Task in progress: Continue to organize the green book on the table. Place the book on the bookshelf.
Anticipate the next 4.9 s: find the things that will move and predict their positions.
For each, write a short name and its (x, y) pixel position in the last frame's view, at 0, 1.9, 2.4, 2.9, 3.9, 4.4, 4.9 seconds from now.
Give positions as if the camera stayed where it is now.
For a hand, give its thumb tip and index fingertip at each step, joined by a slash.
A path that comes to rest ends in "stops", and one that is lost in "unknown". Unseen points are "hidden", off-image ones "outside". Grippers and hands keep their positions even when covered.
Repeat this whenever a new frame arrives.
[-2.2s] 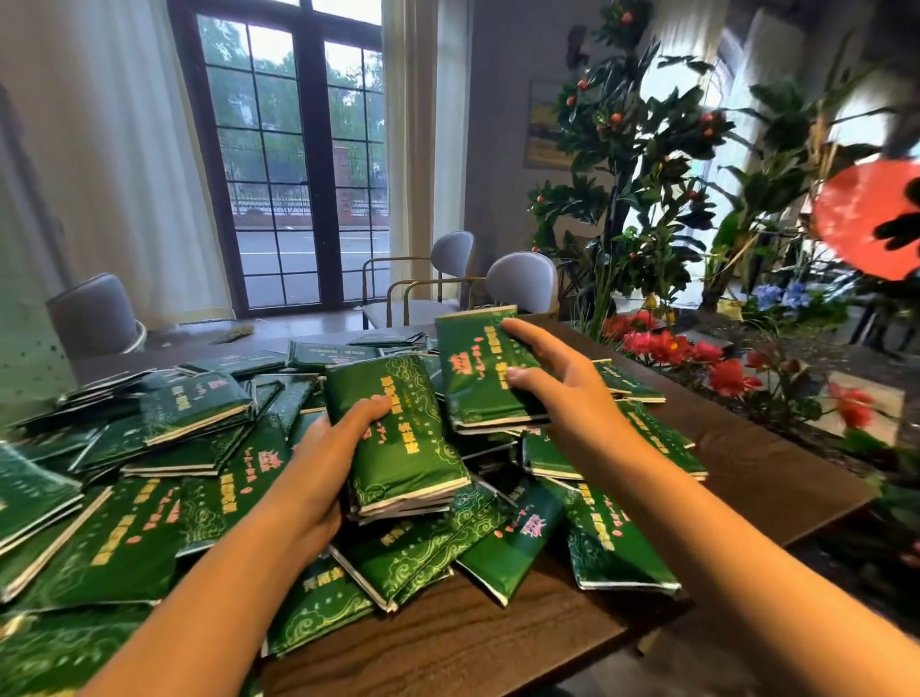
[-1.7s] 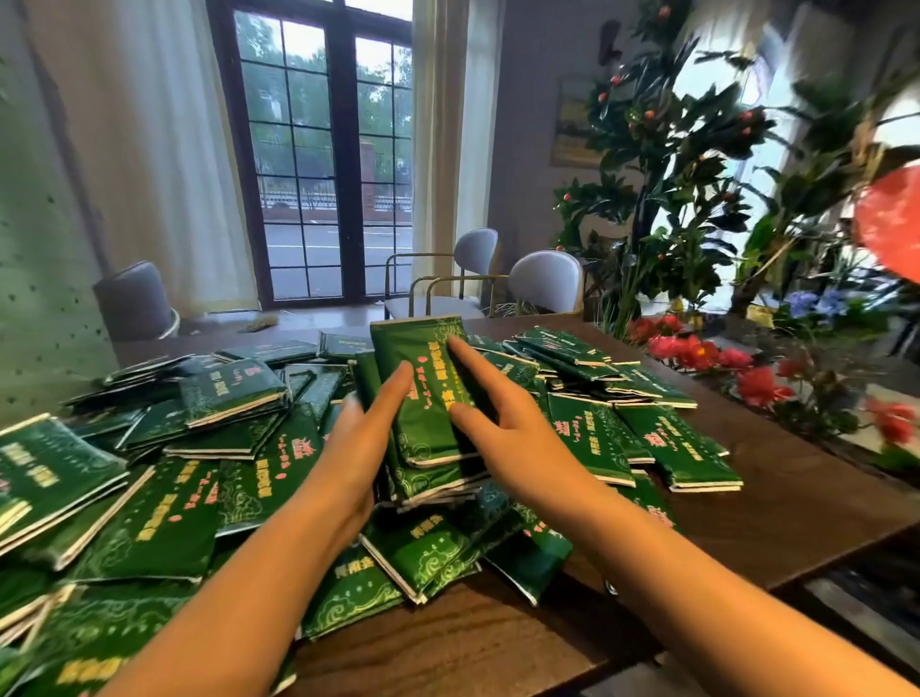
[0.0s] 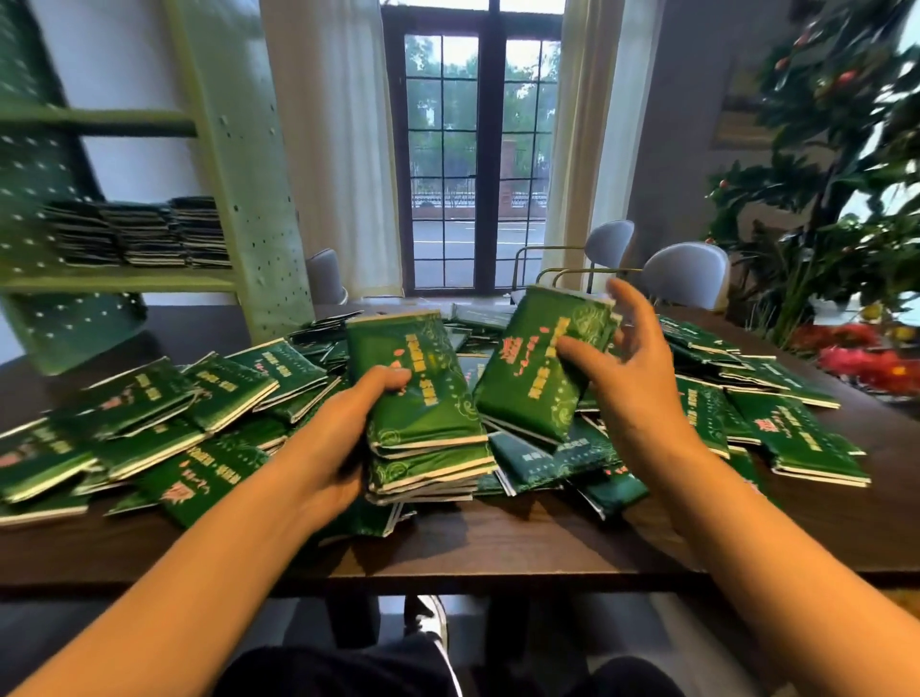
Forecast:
stack of green booklets: (420, 417) (36, 458) (7, 462) outside outside outside outside
green booklet: (126, 402) (19, 422) hidden hidden hidden hidden hidden
green booklet: hidden hidden (92, 411) outside outside outside outside
left hand: (390, 380)/(419, 386) outside/(36, 423) unknown
right hand: (557, 340)/(591, 279) (54, 348)/(81, 324) (118, 411)/(135, 342) outside/(7, 333) outside outside outside

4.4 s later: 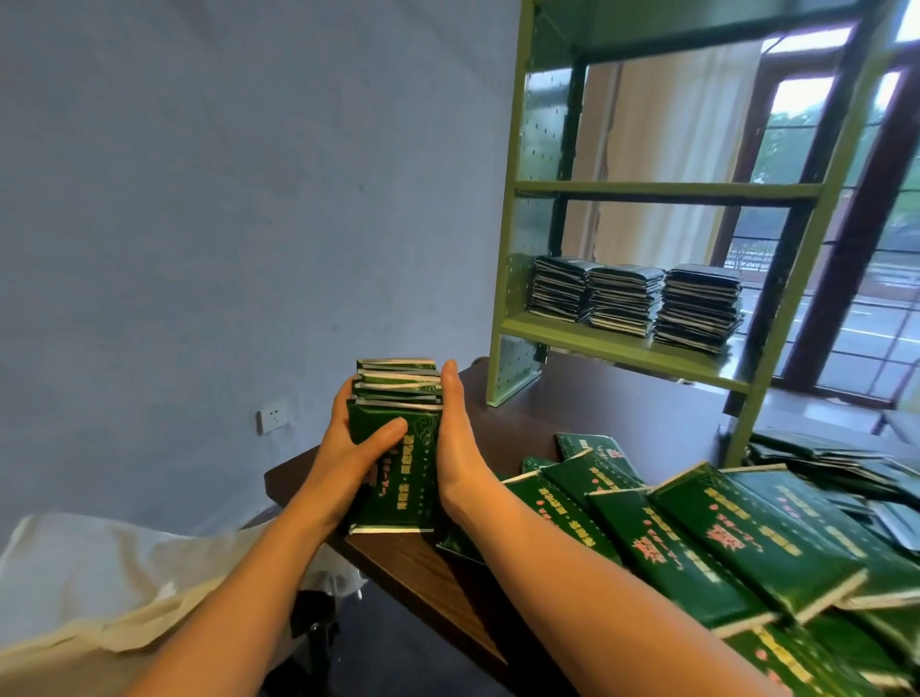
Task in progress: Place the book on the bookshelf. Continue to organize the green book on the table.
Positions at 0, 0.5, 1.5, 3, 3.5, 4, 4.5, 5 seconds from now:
stack of green booklets: (395, 446) (390, 455) (548, 305) (556, 300) stops
green booklet: (394, 467) (390, 478) (563, 266) (578, 251) (604, 257) hidden hidden hidden
stack of green booklets: hidden hidden hidden hidden (724, 533) (724, 533) (796, 594) outside
green booklet: hidden hidden hidden hidden (799, 684) (799, 684) outside outside
left hand: (409, 428)/(377, 372) (417, 457)/(386, 394) (564, 254)/(550, 288) (541, 321)/(540, 350) (676, 414)/(667, 428) (862, 581)/(746, 480) outside/(857, 531) outside
right hand: (424, 356)/(401, 380) (429, 367)/(406, 390) (574, 284)/(573, 237) (605, 319)/(591, 234) (753, 432)/(722, 383) outside outside outside

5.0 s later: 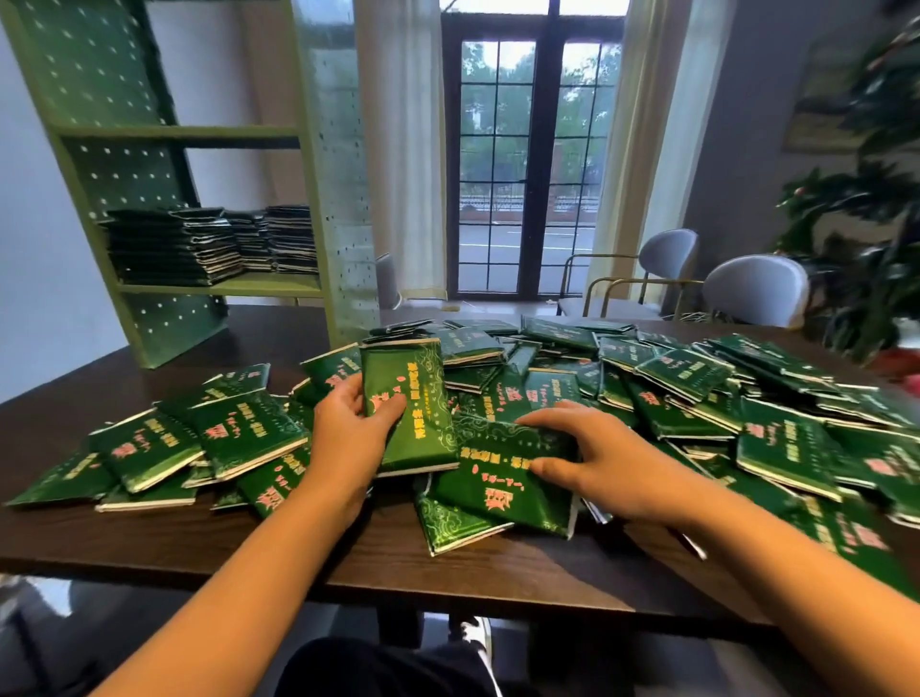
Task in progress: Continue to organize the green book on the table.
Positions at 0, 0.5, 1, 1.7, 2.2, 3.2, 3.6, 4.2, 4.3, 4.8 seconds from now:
stack of green booklets: (408, 407) (505, 423) (608, 453) (601, 369) (587, 381) stops
green booklet: (506, 474) (625, 391) (627, 415) (610, 354) (594, 368) (591, 374) stops
green booklet: hidden hidden hidden hidden hidden hidden (692, 369) (694, 378) (690, 377) (674, 351)
green booklet: hidden hidden hidden (686, 372) (676, 356) (655, 352) (633, 351) stops
left hand: (404, 397)/(399, 373) (508, 407)/(505, 389) (623, 408)/(617, 392) (608, 339)/(611, 337) (592, 352)/(599, 352) (596, 353)/(593, 357) (588, 348)/(583, 349) (589, 348)/(583, 350) stops
right hand: (524, 457)/(505, 414) (659, 399)/(657, 359) (666, 432)/(671, 383) (680, 392)/(695, 343) (682, 361)/(674, 344) (646, 362)/(623, 338) (651, 384)/(673, 350) (675, 374)/(672, 368) (692, 366)/(687, 363) (731, 328)/(723, 303)

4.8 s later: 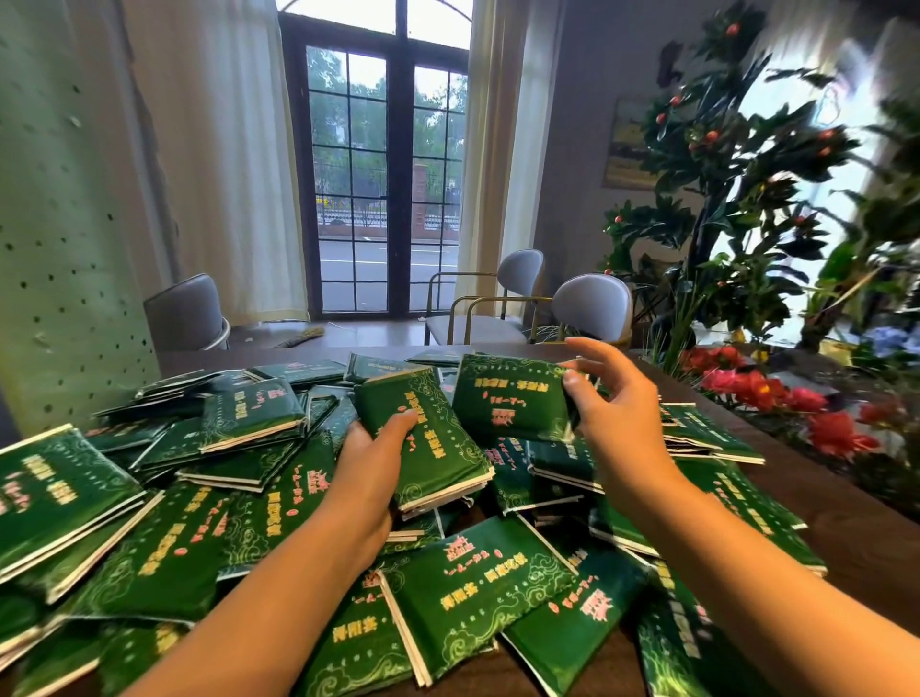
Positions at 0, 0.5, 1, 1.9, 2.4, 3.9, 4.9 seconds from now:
stack of green booklets: (423, 443) (421, 448) (388, 433) (433, 462) (443, 474) (461, 483) (486, 506)
green booklet: (513, 398) (414, 419) (383, 420) (431, 452) hidden hidden hidden
green booklet: (468, 397) (465, 395) (462, 394) (456, 381) (441, 452) (462, 467) hidden
green booklet: hidden hidden hidden hidden (558, 437) (519, 408) (483, 489)
left hand: (420, 407)/(415, 412) (407, 389)/(412, 404) (371, 385)/(351, 381) (424, 412)/(413, 422) (455, 416)/(456, 421) (462, 444)/(454, 454) (489, 454)/(502, 462)
right hand: (568, 370)/(558, 341) (460, 434)/(443, 409) (443, 414)/(456, 371) (490, 408)/(475, 366) (476, 480)/(440, 442) (563, 389)/(528, 399) (600, 467)/(597, 427)

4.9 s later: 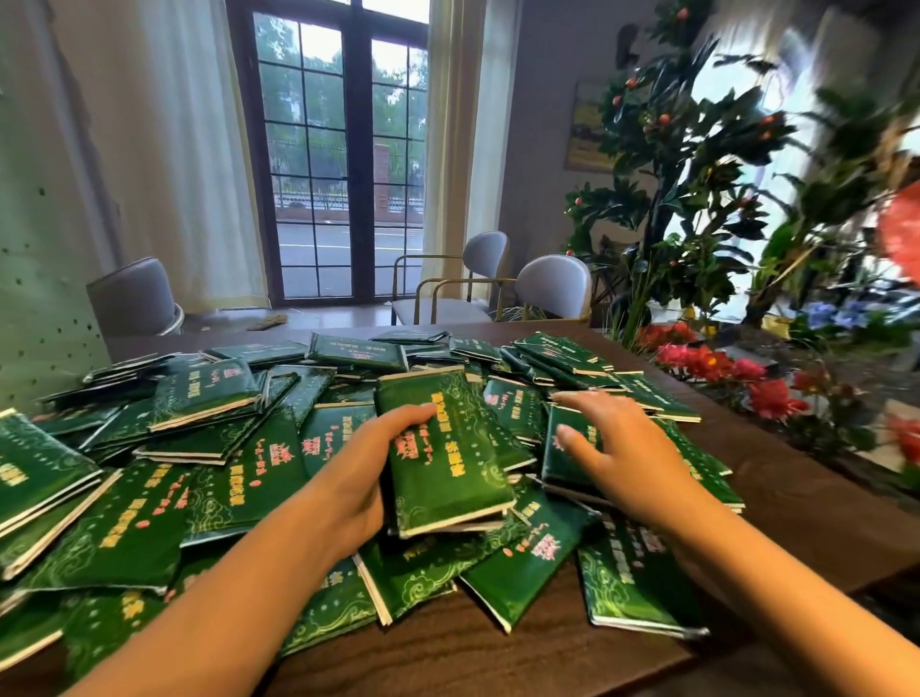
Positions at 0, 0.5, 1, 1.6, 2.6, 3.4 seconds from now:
stack of green booklets: (446, 466) (443, 449) (432, 438) (427, 434) (421, 437) (387, 399)
green booklet: (443, 450) (432, 445) (419, 434) (416, 433) hidden hidden
small bunch of green booklets: (578, 453) (582, 447) (566, 415) (540, 408) (444, 406) (389, 377)
left hand: (447, 417)/(461, 425) (423, 379)/(449, 412) (418, 378)/(441, 399) (411, 378)/(433, 394) (432, 363)/(404, 385) (404, 336)/(374, 336)
right hand: (552, 428)/(550, 392) (570, 466)/(602, 394) (588, 436)/(602, 369) (566, 423)/(559, 402) (462, 425)/(449, 395) (402, 324)/(376, 320)

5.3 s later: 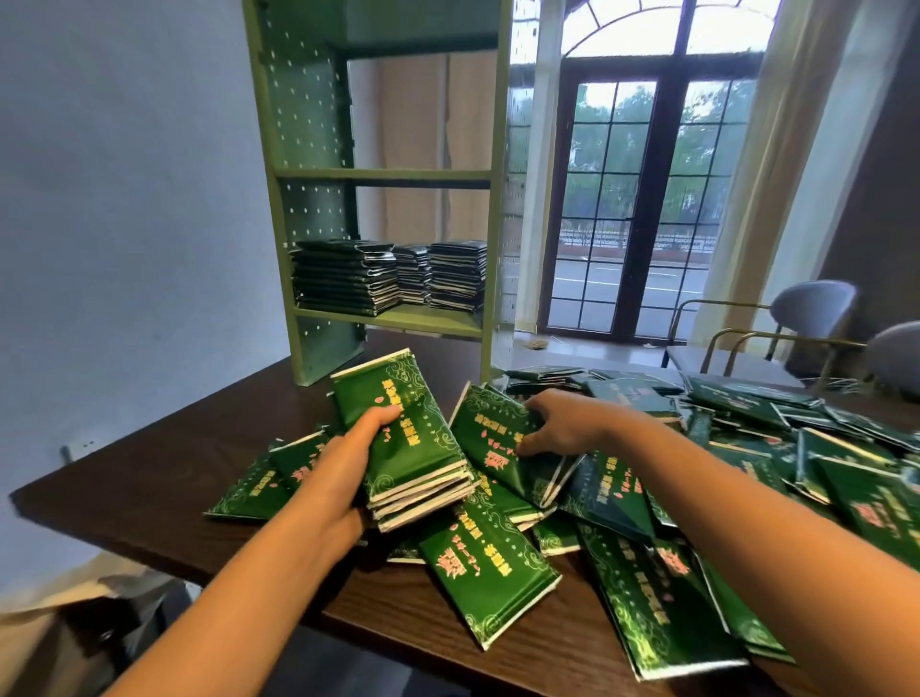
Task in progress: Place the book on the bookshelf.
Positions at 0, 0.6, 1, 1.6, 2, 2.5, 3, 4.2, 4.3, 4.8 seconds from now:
stack of green booklets: (404, 441) (419, 416) (429, 429) (369, 408) (282, 381) (185, 391) (164, 427) (215, 363) (252, 334) (384, 283)
small bunch of green booklets: (506, 443) (526, 356) (469, 368) (380, 383) (296, 365) (199, 404) (179, 447) (228, 369) (263, 338) (375, 250)
left hand: (418, 403)/(424, 421) (427, 382)/(417, 398) (416, 322)/(412, 373) (388, 367)/(387, 375) (275, 344)/(274, 349) (173, 390)/(171, 344) (154, 419)/(136, 360) (222, 334)/(219, 323) (258, 307)/(260, 314) (389, 227)/(405, 265)
right hand: (512, 444)/(517, 433) (531, 361)/(539, 328) (473, 382)/(469, 351) (377, 397)/(361, 344) (293, 325)/(309, 319) (227, 304)/(172, 345) (164, 357)/(185, 359) (186, 271)/(217, 299) (241, 265)/(267, 271) (374, 264)/(373, 251)

